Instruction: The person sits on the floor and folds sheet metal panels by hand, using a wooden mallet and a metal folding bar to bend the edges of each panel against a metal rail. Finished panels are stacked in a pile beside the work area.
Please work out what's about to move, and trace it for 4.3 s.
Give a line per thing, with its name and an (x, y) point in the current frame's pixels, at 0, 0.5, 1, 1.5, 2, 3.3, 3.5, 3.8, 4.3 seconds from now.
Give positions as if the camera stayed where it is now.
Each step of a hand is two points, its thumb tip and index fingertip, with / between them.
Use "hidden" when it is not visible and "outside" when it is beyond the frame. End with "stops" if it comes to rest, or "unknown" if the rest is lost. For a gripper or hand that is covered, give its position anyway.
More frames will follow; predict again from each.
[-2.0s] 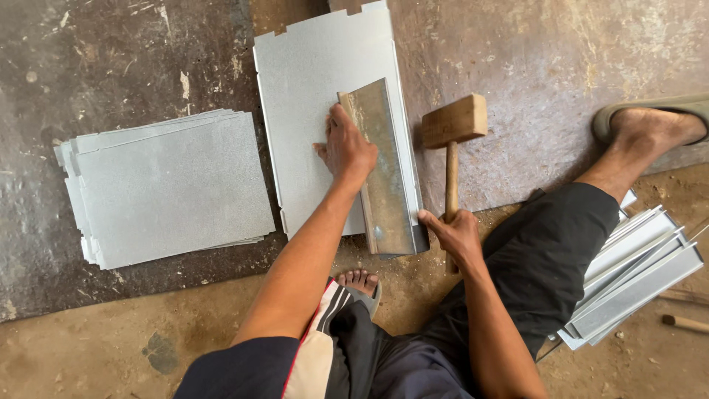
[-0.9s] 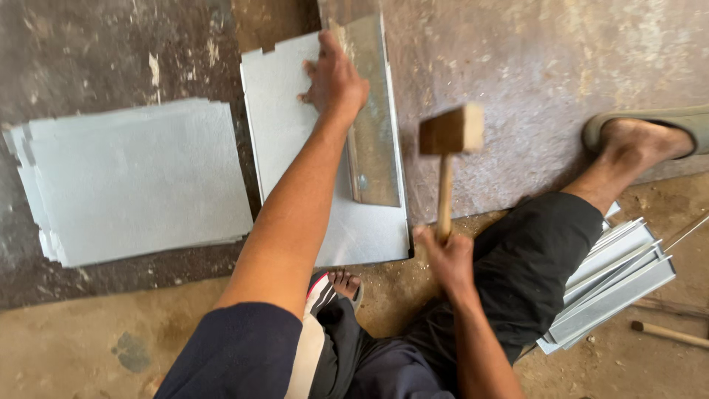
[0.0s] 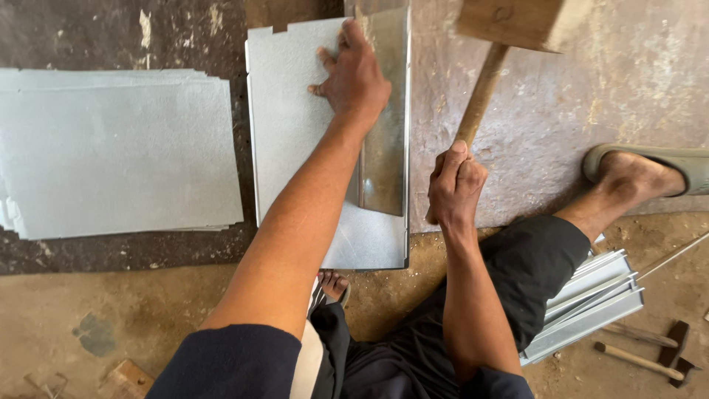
wooden mallet: (500, 50) (500, 36) (404, 194) (471, 209) stops
flat metal folding bar: (383, 115) (385, 113) (382, 105) (196, 259) (207, 320) (207, 320) (196, 308) (170, 281) (377, 150)
notched sheet metal panel: (326, 144) (328, 142) (329, 134) (315, 134) (311, 130) (323, 114) (324, 109) (320, 111) (315, 102)
left hand: (371, 77)/(348, 25) (376, 75)/(352, 22) (369, 63)/(344, 8) (195, 213)/(180, 184) (227, 214)/(200, 184) (203, 264)/(168, 237) (191, 313)/(171, 307) (156, 273)/(144, 259) (356, 123)/(335, 70)
right hand: (456, 138)/(436, 170) (461, 137)/(443, 172) (417, 245)/(413, 285) (430, 235)/(446, 237) (374, 237)/(375, 238) (401, 172)/(410, 146) (400, 171)/(405, 146) (406, 161)/(403, 149) (403, 164)/(395, 157)

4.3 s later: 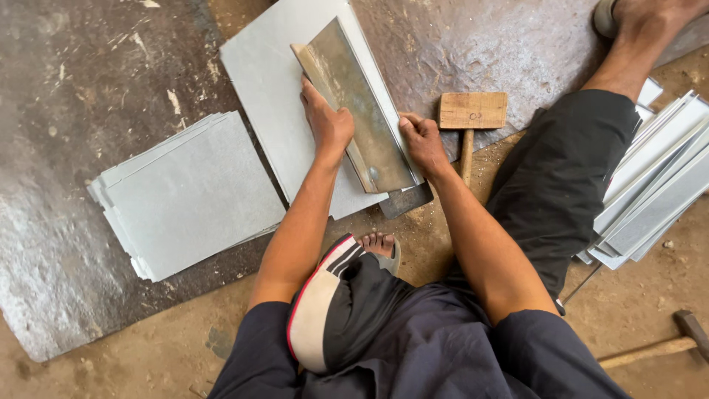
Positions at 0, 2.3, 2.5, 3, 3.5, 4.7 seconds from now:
wooden mallet: (470, 127) (450, 179) (456, 187) (494, 142) (438, 77) (408, 5)
flat metal folding bar: (359, 109) (387, 141) (387, 141) (375, 111) (367, 103) (369, 100)
notched sheet metal panel: (310, 102) (310, 118) (309, 118) (309, 118) (314, 118) (321, 110)
left hand: (342, 99)/(303, 62) (388, 130)/(385, 92) (389, 127)/(387, 89) (341, 76)/(312, 53) (346, 79)/(312, 57) (351, 81)/(316, 58)
right hand: (397, 114)/(391, 112) (458, 241)/(461, 259) (456, 241)/(461, 259) (489, 213)/(471, 238) (455, 148)/(450, 176) (422, 72)/(423, 103)

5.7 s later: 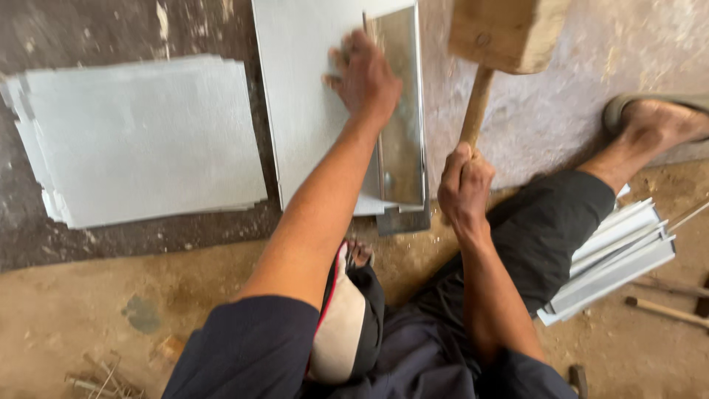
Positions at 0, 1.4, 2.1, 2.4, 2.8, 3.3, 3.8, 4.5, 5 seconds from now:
wooden mallet: (487, 69) (478, 168) (485, 197) (455, 168) (436, 169) (443, 110) (463, 102) (455, 29) (473, 25)
flat metal folding bar: (399, 109) hidden hidden (399, 123) (384, 96) (394, 52) (389, 92) stops
notched sheet metal panel: (330, 91) hidden hidden (336, 111) (338, 92) (345, 76) (344, 120) (343, 113) (338, 116)
right hand: (460, 140)/(452, 166) (463, 231)/(444, 254) (454, 244)/(449, 258) (460, 229)/(449, 253) (436, 224)/(435, 253) (407, 178)/(430, 199) (451, 171)/(440, 195) (461, 93)/(449, 126) (457, 100)/(448, 135)

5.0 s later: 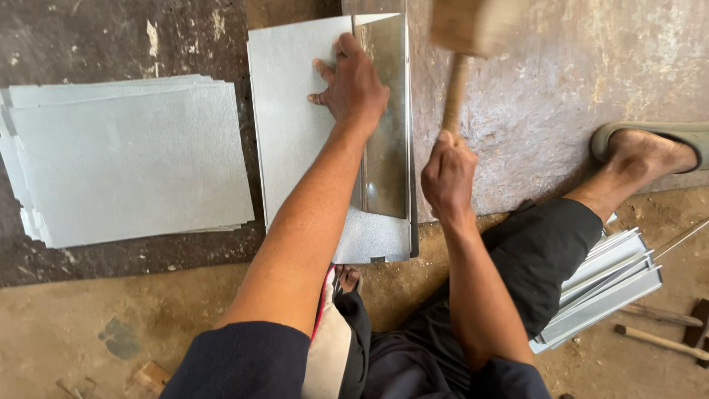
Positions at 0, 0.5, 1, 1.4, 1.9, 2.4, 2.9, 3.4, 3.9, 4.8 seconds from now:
wooden mallet: (463, 53) (528, 90) (464, 183) (458, 200) stops
flat metal folding bar: (384, 117) (386, 117) (339, 113) (312, 156) outside hidden hidden hidden hidden hidden
notched sheet metal panel: (327, 142) (329, 142) (354, 168) (354, 168) (354, 168) (354, 168) (354, 168) (333, 172) (319, 170) (185, 164)
left hand: (376, 85)/(347, 44) (379, 83)/(350, 43) (311, 76)/(286, 37) (283, 152)/(284, 113) (609, 350)/(699, 363) (458, 197)/(469, 192) (323, 253)/(338, 256) (289, 225)/(299, 206) (252, 217)/(245, 209) (133, 158)/(99, 143)
right hand: (447, 127)/(438, 160) (494, 152)/(462, 177) (453, 228)/(442, 249) (500, 213)/(519, 162) outside/(629, 383) (564, 387)/(571, 383) (513, 274)/(513, 261) (362, 230)/(359, 232) (398, 290)/(404, 286) (518, 393)/(507, 391)

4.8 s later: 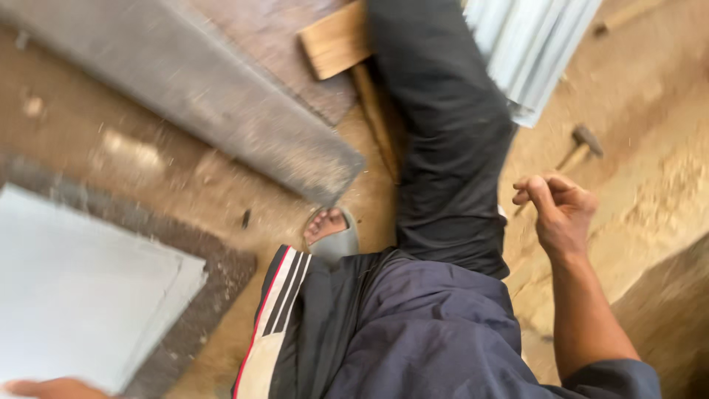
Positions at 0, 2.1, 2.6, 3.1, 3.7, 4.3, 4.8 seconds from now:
notched sheet metal panel: (72, 290) (12, 342) stops
heavy steel rail: (188, 83) (233, 39) (305, 99) (263, 135) (216, 99) (276, 84) (282, 110)
right hand: (528, 184)/(518, 188) (310, 163)/(309, 132) (313, 160)/(315, 129) (289, 205)/(286, 184) (292, 148)/(303, 150) (344, 141)/(339, 141) (333, 165)/(316, 164)

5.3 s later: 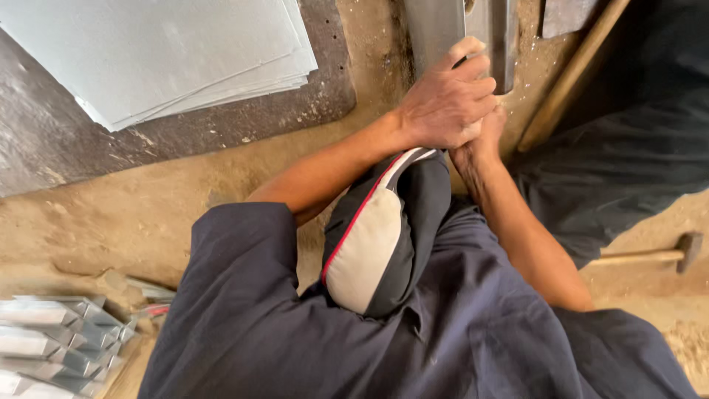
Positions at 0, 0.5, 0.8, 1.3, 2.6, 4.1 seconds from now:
wooden mallet: (587, 50) (587, 50) (587, 50) outside outside outside
notched sheet metal panel: (161, 39) (161, 39) (161, 39) (161, 39) (161, 39) outside
heavy steel rail: (460, 24) (435, 19) (429, 5) outside stops
left hand: (476, 115)/(475, 104) (451, 125)/(444, 114) (452, 126)/(445, 113) (483, 96)/(480, 96) (341, 210)/(365, 221) (166, 15)/outside
right hand: (481, 92)/(468, 76) (455, 98)/(444, 91) (499, 105)/(494, 114) (557, 70)/(559, 83) (554, 4)/outside (288, 54)/(283, 39)

